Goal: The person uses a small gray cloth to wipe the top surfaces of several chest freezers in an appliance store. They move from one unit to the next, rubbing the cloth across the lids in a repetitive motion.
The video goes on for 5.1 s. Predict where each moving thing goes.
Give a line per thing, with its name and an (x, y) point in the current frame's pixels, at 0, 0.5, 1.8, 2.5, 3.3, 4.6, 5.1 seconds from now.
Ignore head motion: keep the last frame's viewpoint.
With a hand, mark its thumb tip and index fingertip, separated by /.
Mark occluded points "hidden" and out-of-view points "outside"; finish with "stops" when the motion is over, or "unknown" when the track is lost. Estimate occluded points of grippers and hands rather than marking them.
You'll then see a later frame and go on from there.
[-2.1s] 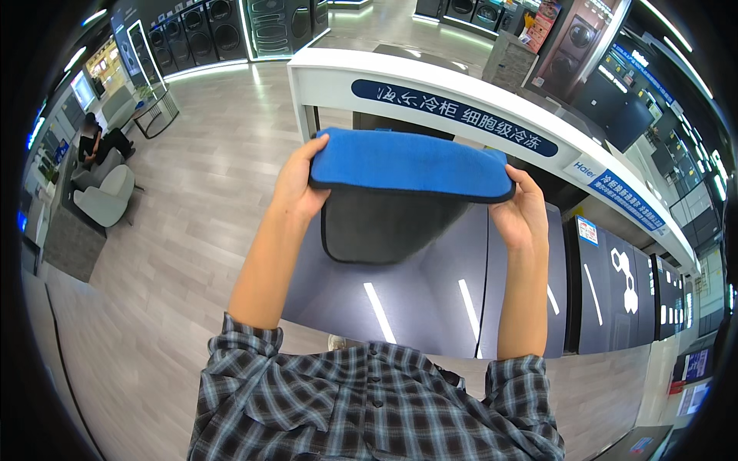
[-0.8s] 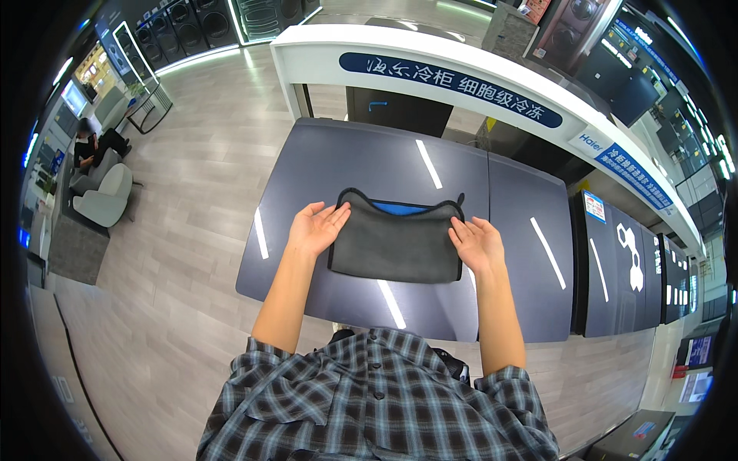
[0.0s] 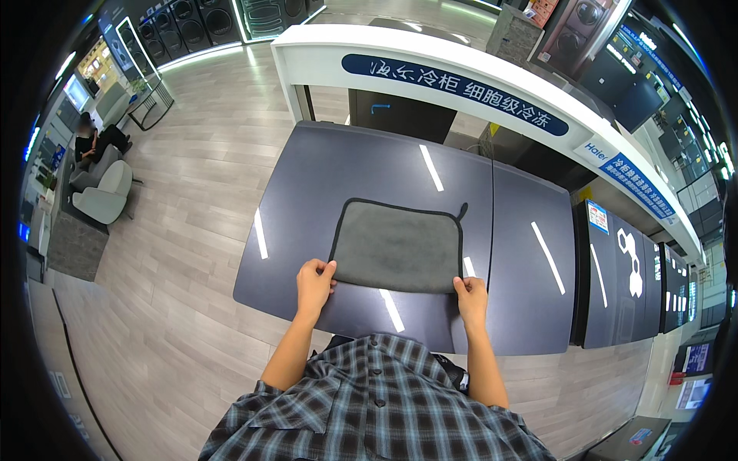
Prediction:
gray and blue cleaning cloth: (398, 247) (396, 256) (358, 253) (297, 293) (323, 142) (369, 201) (365, 314)
left hand: (335, 264)/(330, 273) (332, 279)/(324, 269) (385, 300)/(383, 287) (283, 320)/(273, 297) (310, 157)/(304, 140) (346, 219)/(345, 197) (339, 341)/(340, 314)
right hand: (455, 279)/(460, 286) (459, 291)/(462, 284) (376, 254)/(373, 237) (316, 321)/(303, 303) (340, 161)/(330, 146) (388, 228)/(381, 212) (386, 352)/(375, 336)

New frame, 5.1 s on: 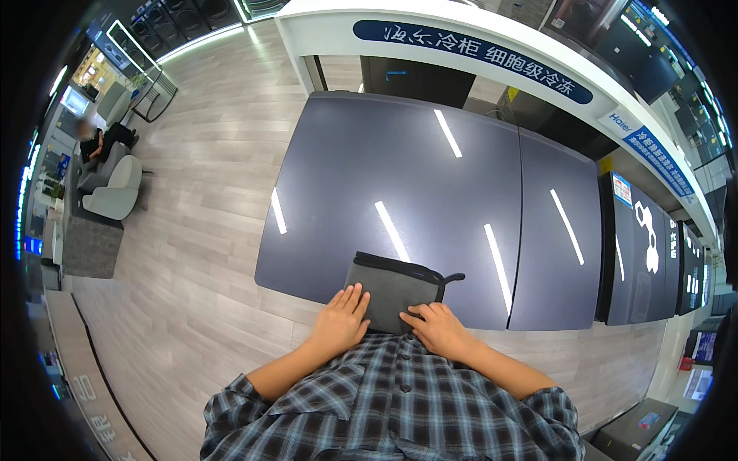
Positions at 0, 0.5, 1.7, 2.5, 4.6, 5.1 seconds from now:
gray and blue cleaning cloth: (393, 292) (448, 288) (490, 131) (508, 227) (500, 289) (503, 298)
left hand: (366, 321)/(367, 293) (413, 326)/(435, 298) (466, 148)/(470, 132) (477, 260)/(484, 234) (459, 317)/(469, 297) (465, 326)/(472, 304)
right hand: (416, 331)/(404, 314) (469, 325)/(460, 307) (514, 158)/(505, 135) (528, 261)/(523, 237) unknown

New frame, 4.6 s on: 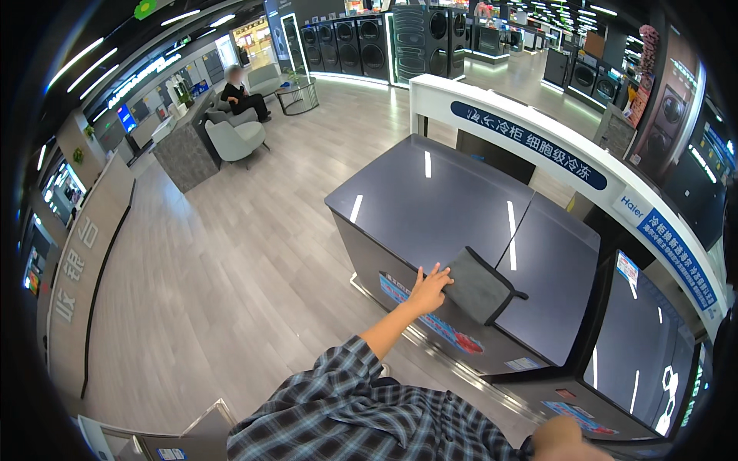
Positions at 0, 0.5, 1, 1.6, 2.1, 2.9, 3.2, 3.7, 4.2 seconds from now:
gray and blue cleaning cloth: (476, 286) (475, 290) (512, 308) (512, 302) (532, 249) (561, 220) (574, 229) (572, 256) (554, 310)
left hand: (436, 296)/(450, 282) (437, 304)/(450, 287) (485, 326)/(488, 304) (490, 339)/(497, 312) (520, 277)/(522, 257) (557, 242)/(554, 225) (570, 253)/(569, 235) (561, 283)/(565, 264) (536, 338)/(545, 320)

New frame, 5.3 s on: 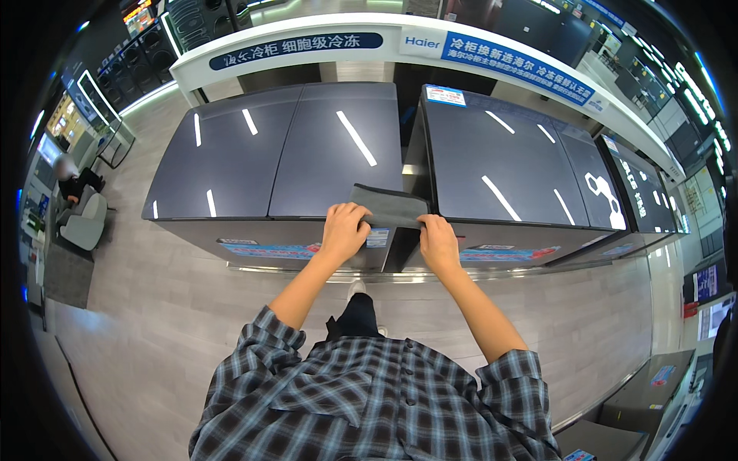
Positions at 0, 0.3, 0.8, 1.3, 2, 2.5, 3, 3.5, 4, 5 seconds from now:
gray and blue cleaning cloth: (390, 207) (438, 216) (466, 205) (466, 212) (460, 148) (448, 109) (445, 101) (484, 108) (488, 118) (511, 198)
left hand: (364, 222)/(369, 214) (409, 203)/(414, 195) (448, 175)/(448, 162) (453, 242)/(459, 218) (453, 164)/(450, 148) (440, 123)/(439, 109) (441, 114)/(435, 101) (484, 122)/(476, 107) (485, 130)/(477, 118) unknown
right hand: (425, 229)/(423, 220) (472, 221)/(473, 211) (499, 192)/(502, 182) (483, 254)/(482, 230) (471, 170)/(474, 153) (457, 128)/(461, 115) (456, 117)/(458, 106) (496, 123)/(497, 114) (502, 135)/(502, 125) (523, 227)/(527, 207)

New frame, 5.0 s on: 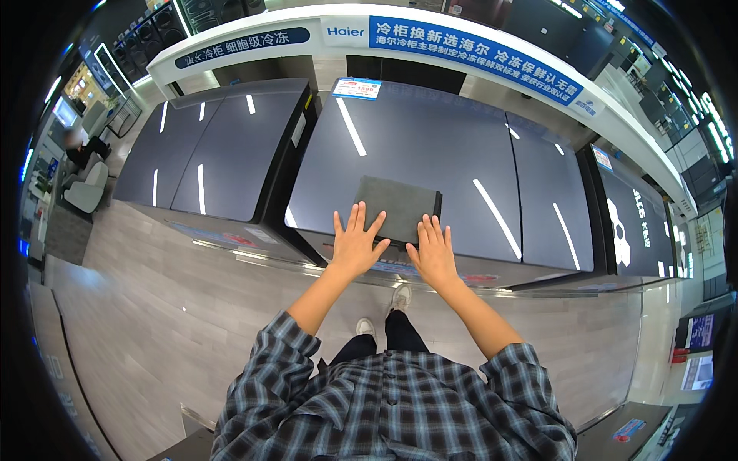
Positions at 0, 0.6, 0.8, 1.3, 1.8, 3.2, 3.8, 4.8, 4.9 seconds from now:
gray and blue cleaning cloth: (397, 210) (399, 222) (418, 227) (475, 237) (473, 189) (504, 120) (516, 143) (520, 241) (519, 244)
right hand: (408, 246)/(422, 222) (429, 253)/(422, 229) (448, 258)/(443, 236) (491, 273)/(497, 247) (487, 217)/(494, 198) unknown

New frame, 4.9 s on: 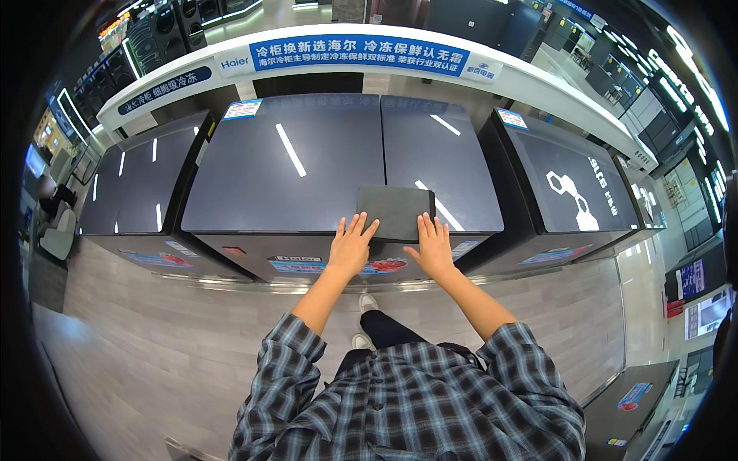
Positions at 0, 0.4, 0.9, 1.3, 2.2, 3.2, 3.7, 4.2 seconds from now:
gray and blue cleaning cloth: (394, 214) (403, 211) (470, 212) (461, 176) (444, 117) (449, 125) (470, 173) (479, 219)
left hand: (366, 246)/(376, 221) (371, 238)/(383, 216) (466, 244)/(462, 220) (460, 202)/(454, 184) unknown
right hand: (410, 245)/(421, 218) (433, 238)/(430, 216) (485, 242)/(493, 218) (476, 200)/(484, 182) (454, 132)/(461, 121) (463, 142)/(468, 134) (480, 190)/(487, 186) (490, 236)/(495, 234)

